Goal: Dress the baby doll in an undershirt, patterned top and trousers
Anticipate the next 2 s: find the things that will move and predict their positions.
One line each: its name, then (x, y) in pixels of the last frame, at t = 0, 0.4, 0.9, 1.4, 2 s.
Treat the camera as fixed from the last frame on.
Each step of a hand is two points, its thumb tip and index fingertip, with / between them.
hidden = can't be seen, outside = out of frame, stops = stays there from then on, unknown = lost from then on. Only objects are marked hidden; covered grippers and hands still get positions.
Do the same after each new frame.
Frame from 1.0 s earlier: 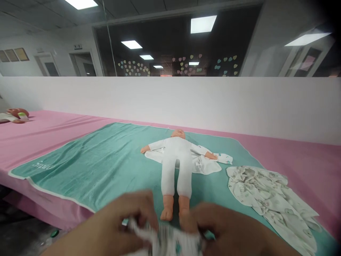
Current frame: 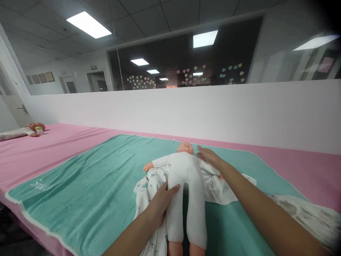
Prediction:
baby doll with white cloth body: (185, 171) (186, 170) (164, 155) (120, 156) (118, 156)
left hand: (179, 184)/(179, 181) (176, 179)/(178, 176) (146, 165)/(153, 162) (106, 159)/(112, 163) (100, 161)/(106, 158)

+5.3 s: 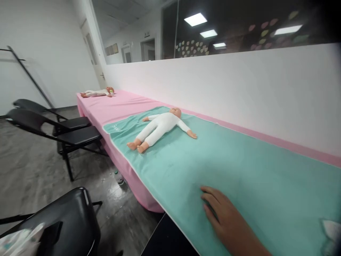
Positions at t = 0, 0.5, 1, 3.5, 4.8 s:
white top with pale green pattern: hidden outside outside (279, 179) (246, 203)
right hand: (206, 205)/(200, 197) (208, 204)/(205, 197) outside unknown

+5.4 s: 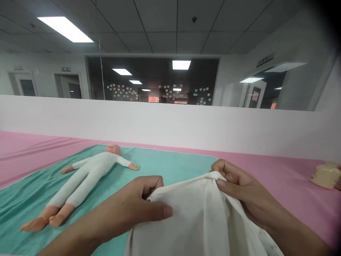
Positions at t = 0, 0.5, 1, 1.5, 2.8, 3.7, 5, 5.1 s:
baby doll with white cloth body: (99, 166) (99, 166) (99, 166) (99, 166) (99, 166) (97, 167) (168, 177) (172, 179)
white top with pale green pattern: (197, 220) (177, 209) (173, 212) (173, 192) (170, 187) (195, 194) stops
left hand: (169, 204)/(150, 202) (126, 186)/(125, 188) unknown
right hand: (221, 177)/(222, 180) (217, 186)/(228, 195) (202, 175)/(207, 183) (192, 170)/(192, 169) (168, 189)/(169, 180) (128, 151)/(128, 153) unknown

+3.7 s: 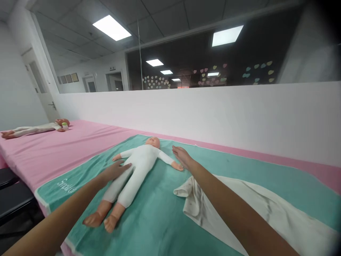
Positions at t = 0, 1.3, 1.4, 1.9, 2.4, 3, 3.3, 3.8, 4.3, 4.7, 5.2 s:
baby doll with white cloth body: (141, 160) (248, 204) (246, 203) (249, 200) (247, 210) (261, 207) (264, 194) (257, 209) (255, 203) (252, 209) (240, 198)
white top with pale green pattern: (250, 208) (250, 208) (250, 208) (250, 208) (210, 209) (213, 206) (213, 207) (218, 211) (219, 211) (209, 200) (213, 170)
left hand: (132, 163)/(127, 162) (249, 214)/(236, 199) (253, 217)/(239, 203) (252, 207)/(244, 200) (201, 178)/(202, 176) (199, 179)/(194, 180) (196, 176)/(194, 180) (204, 178)/(204, 183) (207, 179)/(207, 184) (209, 170)/(209, 174) (217, 165)/(215, 166)

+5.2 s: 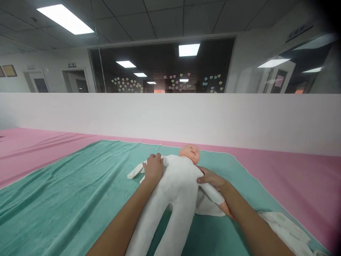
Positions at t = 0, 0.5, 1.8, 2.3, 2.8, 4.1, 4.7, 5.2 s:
baby doll with white cloth body: (177, 181) (174, 192) (169, 189) (171, 192) (171, 190) (167, 191) (164, 180) (168, 192)
white top with pale green pattern: (163, 164) (147, 174) (151, 178) (157, 180) (151, 182) (190, 195) (197, 187) (182, 191)
left hand: (161, 159)/(162, 160) (173, 165)/(175, 169) (140, 184)/(144, 182) (158, 191)/(156, 181) (137, 203)/(144, 195) (187, 170)/(192, 168) (188, 172)/(190, 169) (179, 167)/(180, 166)
right hand: (198, 182)/(189, 168) (188, 186)/(181, 174) (183, 184)/(182, 176) (189, 184)/(184, 180) (190, 183)/(187, 179) (197, 179)/(200, 173) (212, 160)/(211, 164) (178, 176)/(175, 166)

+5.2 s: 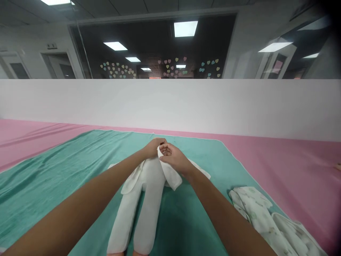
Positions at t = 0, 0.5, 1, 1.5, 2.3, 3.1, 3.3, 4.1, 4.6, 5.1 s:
baby doll with white cloth body: (151, 172) (144, 176) (144, 176) (144, 176) (156, 169) (152, 170) stops
white top with pale green pattern: (168, 172) (155, 174) (155, 174) (152, 168) (159, 161) (157, 160) (156, 158) (156, 161) (156, 162) (157, 164)
left hand: (165, 152)/(167, 150) (138, 159)/(139, 158) (151, 165)/(154, 165) (138, 159)/(138, 164) (148, 165)/(147, 156) (142, 171)/(145, 161) (137, 170)/(142, 162) (138, 169)/(141, 165) (145, 180)/(152, 164) (138, 178)/(143, 175)
right hand: (161, 158)/(159, 150) (159, 171)/(156, 166) (154, 161)/(156, 154) (161, 146)/(158, 144) (171, 166)/(174, 156) (167, 178)/(173, 163) (172, 173)/(173, 163) (177, 179)/(175, 170) (170, 184)/(172, 191) (176, 195)/(175, 199)

